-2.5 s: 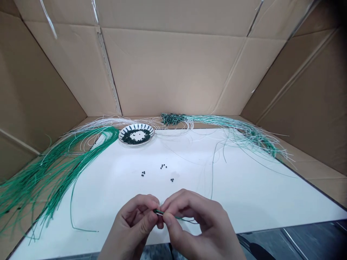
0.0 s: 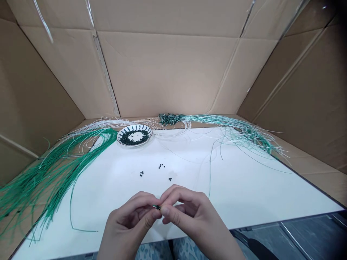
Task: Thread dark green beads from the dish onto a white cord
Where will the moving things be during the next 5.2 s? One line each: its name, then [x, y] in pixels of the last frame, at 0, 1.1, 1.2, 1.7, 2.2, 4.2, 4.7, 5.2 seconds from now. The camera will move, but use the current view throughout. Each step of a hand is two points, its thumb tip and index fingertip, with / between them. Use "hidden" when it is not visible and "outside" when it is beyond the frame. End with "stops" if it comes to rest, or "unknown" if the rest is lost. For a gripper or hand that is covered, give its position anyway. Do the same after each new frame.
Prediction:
green and white beaded cords: [179, 208] [184, 214] [184, 214] [187, 217] [189, 214] [179, 206] [177, 206] [174, 207]
dark green bead: [158, 207] [157, 211] [157, 213] [162, 220] [165, 221] [156, 202] [162, 202] [170, 203]
left hand: [167, 205]/[161, 206] [160, 207]/[153, 205] [162, 209]/[155, 207] [160, 215]/[163, 216] [163, 218]/[169, 210] unknown
right hand: [157, 207]/[161, 219] [163, 216]/[167, 222] [162, 218]/[167, 223] [168, 228]/[171, 230] [172, 232]/[170, 228] [155, 208]/[154, 202] unknown

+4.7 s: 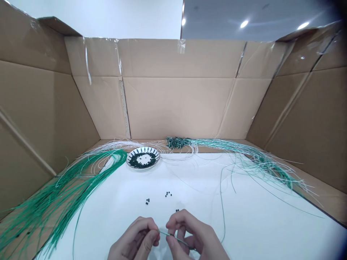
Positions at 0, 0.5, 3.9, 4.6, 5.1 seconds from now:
green and white beaded cords: [185, 245] [182, 245] [198, 248] [202, 238] [199, 241]
dark green bead: [170, 238] [178, 240] hidden hidden hidden

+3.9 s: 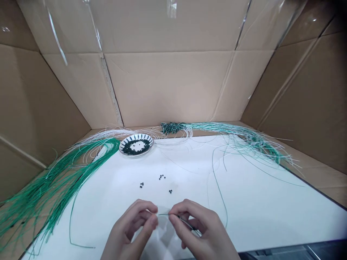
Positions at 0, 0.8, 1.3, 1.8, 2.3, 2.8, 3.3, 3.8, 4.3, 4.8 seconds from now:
green and white beaded cords: [187, 223] [192, 213] [189, 216] [188, 217] [188, 218] [179, 210] [174, 219] [172, 218] [175, 224] [177, 227]
dark green bead: hidden hidden hidden hidden hidden hidden [168, 215] [164, 211] [167, 219] [167, 222]
dark green bead: [141, 187] hidden hidden hidden hidden [147, 200] [151, 214] [149, 206] [147, 214] [149, 218]
right hand: [171, 215]/[171, 223] [181, 209]/[182, 215] [178, 211]/[178, 217] [177, 212]/[177, 219] [175, 212]/[177, 219] [166, 205]/[160, 209] [157, 218]/[158, 221] [155, 210]/[154, 216] [154, 222]/[155, 227] [156, 226]/[155, 230]

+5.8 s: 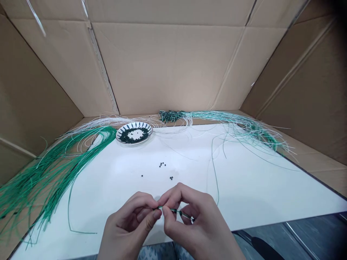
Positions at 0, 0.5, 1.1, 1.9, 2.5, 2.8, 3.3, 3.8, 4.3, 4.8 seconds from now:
green and white beaded cords: [186, 215] [187, 217] [187, 219] [187, 219] [189, 214] [190, 209] [187, 204] [184, 206] [180, 203] [180, 198]
dark green bead: [159, 207] [161, 207] [160, 209] [160, 208] [161, 206] [162, 204] [163, 198] [164, 200] [166, 198] [165, 193]
left hand: [165, 205]/[158, 209] [167, 208]/[161, 211] [166, 208]/[159, 214] [164, 205]/[161, 205] [168, 206]/[161, 203] [170, 204]/[163, 202] [165, 195]/[160, 195] [167, 196]/[163, 195] [164, 192]/[161, 192] [159, 189]/[156, 189]
right hand: [165, 215]/[168, 218] [166, 214]/[170, 219] [165, 214]/[168, 220] [162, 214]/[165, 222] [163, 206]/[159, 219] [164, 206]/[157, 212] [162, 201]/[157, 202] [165, 203]/[160, 211] [165, 202]/[167, 204] [167, 195]/[166, 197]

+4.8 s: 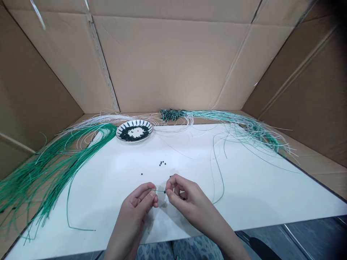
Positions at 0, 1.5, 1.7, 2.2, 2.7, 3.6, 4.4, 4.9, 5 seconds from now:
green and white beaded cords: [180, 197] [182, 193] [174, 189] [177, 191] [178, 186] [165, 203] [161, 201] [164, 200] [164, 200]
dark green bead: [165, 192] [162, 187] [170, 186] [170, 186] hidden hidden [151, 196] [160, 188] [162, 187]
dark green bead: hidden hidden hidden hidden hidden [143, 196] [143, 197] [149, 194] [150, 194]
left hand: [159, 188]/[156, 187] [162, 189]/[157, 186] [161, 188]/[157, 186] [161, 187]/[156, 184] [150, 192]/[151, 187] [133, 198]/[155, 177] [129, 182]/[145, 168] [138, 184]/[145, 167] [140, 185]/[145, 168]
right hand: [167, 194]/[166, 196] [164, 191]/[159, 197] [168, 178]/[170, 203] [169, 192]/[158, 194] [171, 183]/[158, 178] [145, 202]/[139, 196] [146, 201]/[141, 206] [152, 201]/[151, 207] [152, 201]/[153, 207]

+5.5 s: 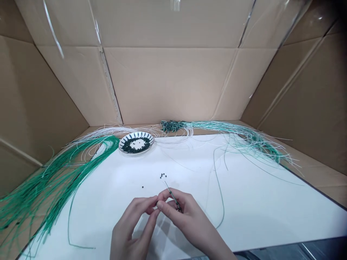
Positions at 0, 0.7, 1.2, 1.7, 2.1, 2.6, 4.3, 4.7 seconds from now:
green and white beaded cords: [177, 204] [179, 203] [188, 211] [182, 214] [178, 205] [181, 218] [183, 226] [184, 220]
dark green bead: [171, 193] [172, 190] [185, 205] [177, 208] [174, 211] [169, 217] [172, 223] hidden
dark green bead: [157, 205] [160, 213] [159, 215] [156, 214] [154, 211] [149, 212] hidden [158, 216]
left hand: [161, 212]/[160, 201] [152, 218]/[162, 214] [163, 213]/[164, 215] [159, 211]/[161, 212] [159, 208]/[156, 217] [151, 208]/[151, 213] unknown
right hand: [157, 202]/[158, 208] [154, 219]/[160, 219] [161, 216]/[158, 219] [157, 217]/[152, 214] [169, 197]/[168, 206] [162, 217]/[154, 218] [165, 227]/[157, 229] [164, 219]/[159, 227]

